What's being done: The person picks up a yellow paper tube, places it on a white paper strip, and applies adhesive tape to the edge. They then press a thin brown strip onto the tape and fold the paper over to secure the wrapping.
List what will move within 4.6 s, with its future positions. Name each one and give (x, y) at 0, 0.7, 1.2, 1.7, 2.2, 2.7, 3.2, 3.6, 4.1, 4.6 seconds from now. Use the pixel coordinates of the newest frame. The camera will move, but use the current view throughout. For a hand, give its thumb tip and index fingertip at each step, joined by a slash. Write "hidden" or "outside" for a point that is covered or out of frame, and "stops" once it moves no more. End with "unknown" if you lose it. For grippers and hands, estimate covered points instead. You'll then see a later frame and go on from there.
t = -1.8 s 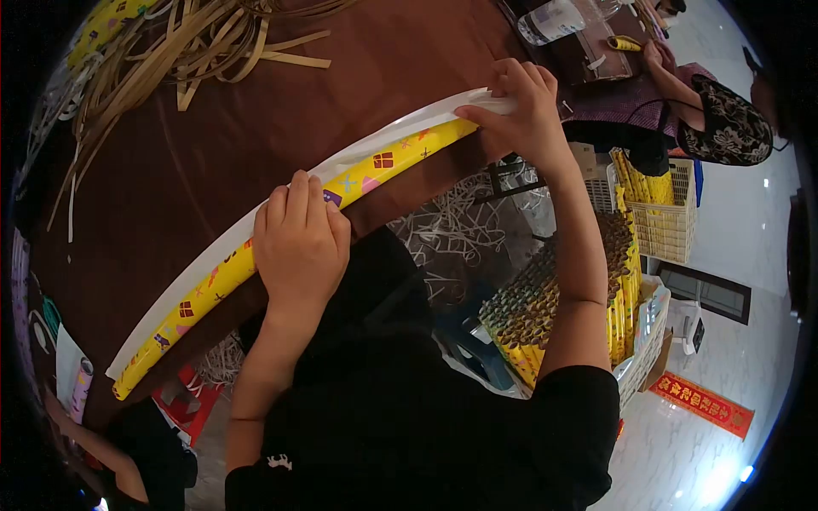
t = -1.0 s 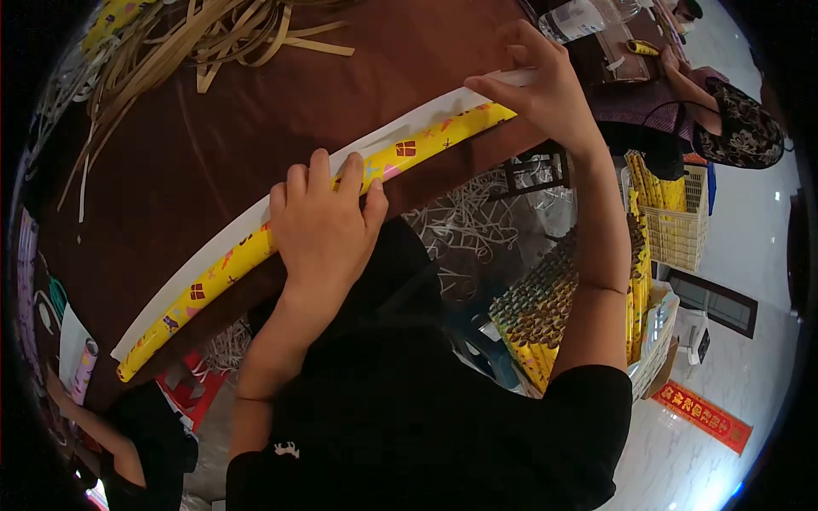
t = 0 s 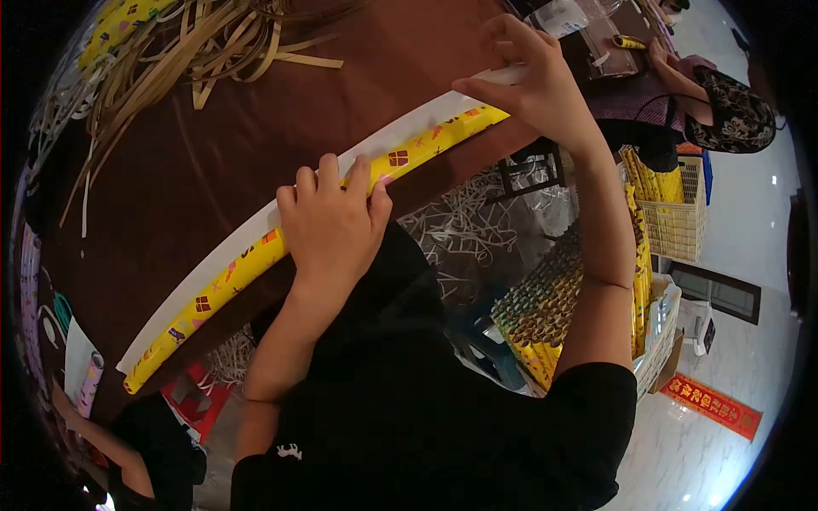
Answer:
yellow patterned paper tube: (332, 203) (332, 204) (330, 206) (331, 205) (333, 201) (335, 200) (337, 198) (338, 192) (393, 161) (396, 161)
white tape roll: (506, 77) (488, 93) (475, 92) (462, 95) (461, 95) (524, 79) (524, 80) (507, 79) (507, 79) (512, 71)
left hand: (374, 188)/(359, 166) (369, 188)/(353, 164) (362, 188)/(344, 168) (374, 180)/(358, 160) (458, 141)/(450, 114) (456, 145)/(444, 117) (452, 141)/(444, 114) (461, 139)/(445, 125) (481, 89)/(473, 78) (486, 89)/(480, 88)
right hand: (457, 89)/(479, 44) (458, 103)/(482, 69) (448, 100)/(468, 68) (442, 101)/(455, 56) (447, 100)/(462, 67) (501, 88)/(511, 60) (503, 84)/(520, 59) (493, 84)/(508, 53) (498, 87)/(511, 53) (501, 92)/(507, 75)

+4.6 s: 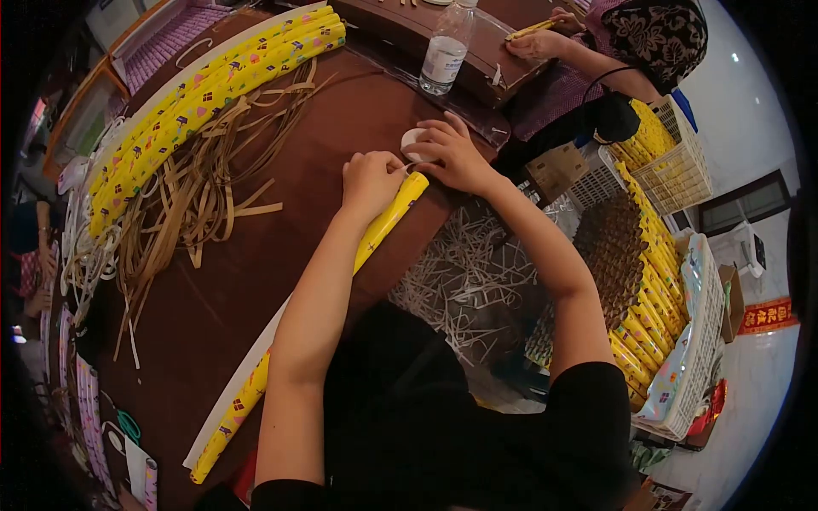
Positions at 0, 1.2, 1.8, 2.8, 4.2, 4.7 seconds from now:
yellow patterned paper tube: (355, 263) (354, 262) (351, 264) (355, 251) (279, 365) (264, 380)
white tape roll: (415, 143) (411, 145) (407, 141) (389, 112) (385, 128) (385, 128)
left hand: (401, 171)/(398, 172) (399, 171)/(400, 172) (399, 168)/(397, 169) (405, 166)/(394, 154) (242, 411)/(228, 400) (260, 411)/(234, 393)
right hand: (416, 166)/(413, 149) (418, 176)/(414, 169) (415, 164)/(408, 159) (379, 121)/(388, 92) (407, 230)/(400, 207) (324, 342)/(301, 318)

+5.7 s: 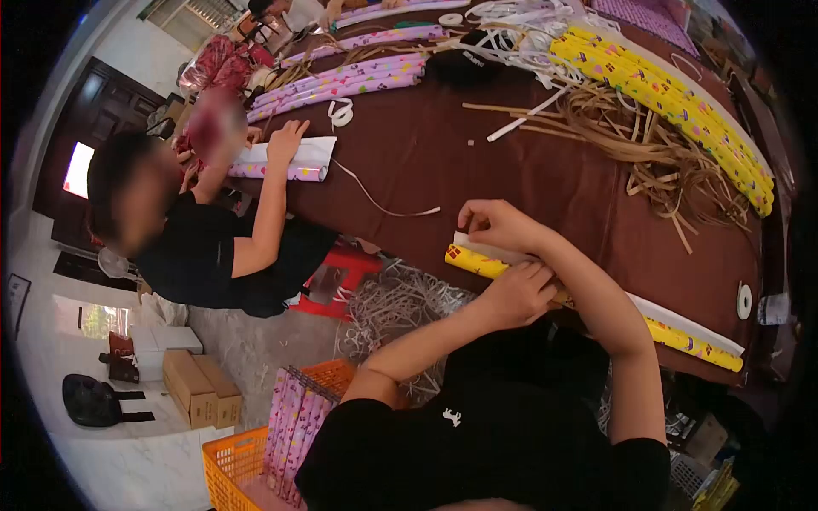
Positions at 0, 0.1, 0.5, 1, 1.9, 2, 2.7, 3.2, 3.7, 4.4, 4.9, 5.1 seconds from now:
yellow patterned paper tube: (562, 291) (561, 296) (551, 293) (540, 290) (552, 294) (563, 297) (604, 307) (653, 331) (669, 340) (654, 332) (648, 328) (648, 327)
white tape backing strip: hidden hidden hidden hidden (473, 236) (495, 239) (599, 228) (777, 351) hidden hidden hidden hidden
left hand: (550, 307)/(556, 284) (548, 304)/(552, 280) (456, 244)/(442, 217) (449, 242)/(444, 218) (451, 242)/(441, 212) (450, 241)/(443, 215) (587, 318)/(598, 298) stops
right hand: (472, 239)/(465, 228) (471, 238)/(464, 228) (465, 243)/(466, 243) (465, 244)/(470, 238) (468, 224)/(474, 223) (479, 207)/(483, 208) (583, 120)/(573, 122) unknown

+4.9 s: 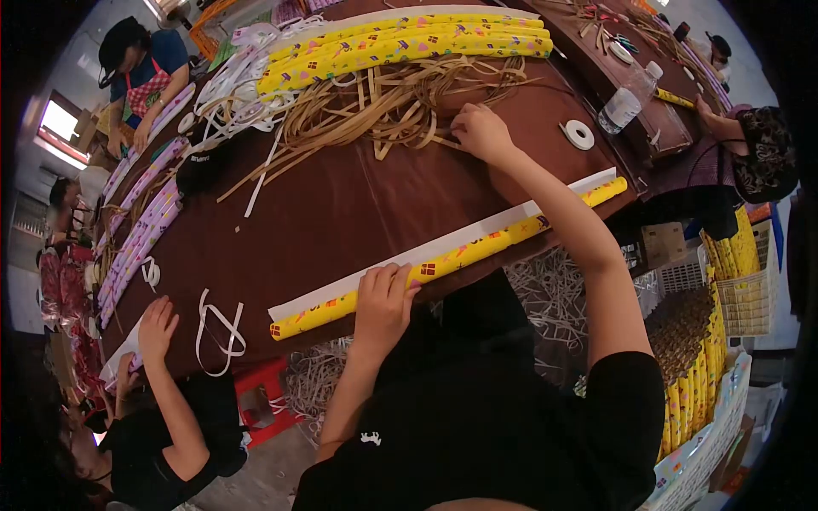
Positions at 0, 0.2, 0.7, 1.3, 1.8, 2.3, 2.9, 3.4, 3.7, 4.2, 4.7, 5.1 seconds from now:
yellow patterned paper tube: (467, 254) (466, 254) (458, 257) (420, 273) (414, 273) (393, 287) stops
thin brown strip: (428, 137) (425, 136) (498, 105) (624, 362) (366, 279) (375, 289) (385, 291) (381, 303) (385, 306) (397, 307) stops
left hand: (414, 289)/(409, 266) (413, 290)/(408, 266) (411, 289)/(406, 267) (412, 287)/(404, 267) (406, 290)/(399, 265) (331, 298)/(326, 291) (292, 296)/(287, 292) (264, 317)/(260, 314) (268, 319)/(264, 316) stops
right hand: (455, 131)/(455, 126) (452, 153)/(447, 150) (712, 138)/(685, 113) (516, 139)/(482, 142) (304, 279)/(304, 273) (302, 259)/(306, 254) (319, 307)/(317, 294) (322, 300)/(319, 296) stops

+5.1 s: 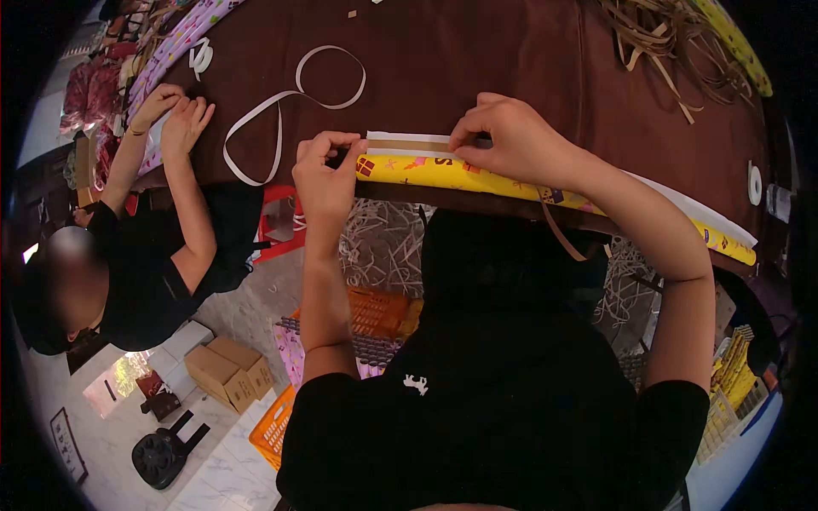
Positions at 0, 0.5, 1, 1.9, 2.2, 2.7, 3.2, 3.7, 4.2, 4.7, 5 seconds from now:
yellow patterned paper tube: (562, 198) (562, 198) (569, 200) (548, 191) (575, 201) (638, 215) (637, 209) stops
thin brown strip: (553, 226) (550, 228) (553, 231) (564, 222) (573, 181) (660, 212) (653, 198) stops
left hand: (361, 144)/(352, 137) (396, 158)/(391, 148) (457, 191)/(451, 154) (456, 193)/(454, 158) (454, 192)/(452, 159) (434, 187)/(448, 154) (436, 187)/(448, 151) (437, 187)/(447, 150) (440, 188)/(453, 150) (425, 186)/(439, 146) (429, 187)/(440, 148)
right hand: (463, 156)/(456, 147) (463, 155)/(456, 147) (463, 158)/(458, 145) (518, 182)/(505, 143) (712, 259)/(704, 217) (756, 274)/(756, 277) (745, 241)/(746, 244) (739, 235)/(743, 237) (739, 236)/(744, 238) (737, 234)/(747, 234) (739, 236)/(757, 237)

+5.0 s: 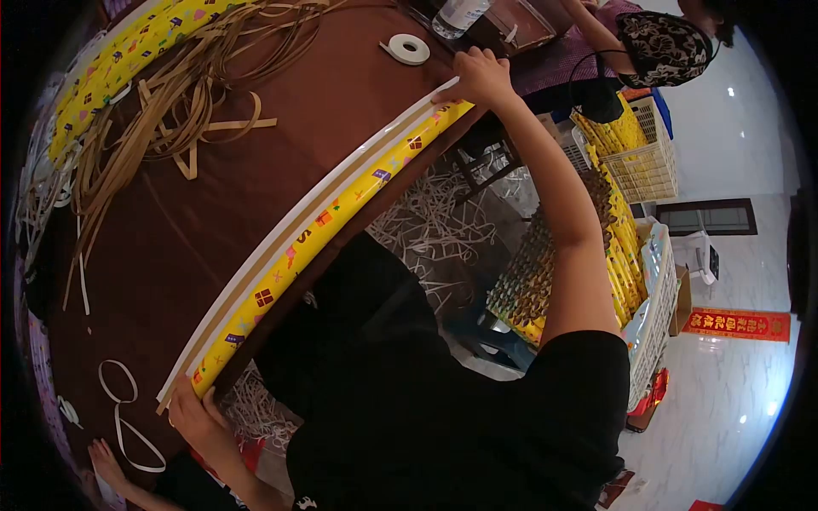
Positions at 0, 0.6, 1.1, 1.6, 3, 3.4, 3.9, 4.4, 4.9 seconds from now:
yellow patterned paper tube: (308, 236) (309, 239) (310, 238) (250, 311) (299, 256) (309, 241) (273, 289) (243, 301) (250, 299)
thin brown strip: (293, 224) (294, 224) (295, 226) (227, 300) (282, 239) (291, 228) (253, 272) (227, 293) (235, 289)
right hand: (439, 100)/(458, 71) (459, 89)/(463, 74) (419, 92)/(420, 80) (326, 216)/(315, 198) (382, 144)/(378, 121) (441, 99)/(440, 82) (373, 115)/(353, 95) (277, 231)/(280, 221) (276, 251)/(269, 241)

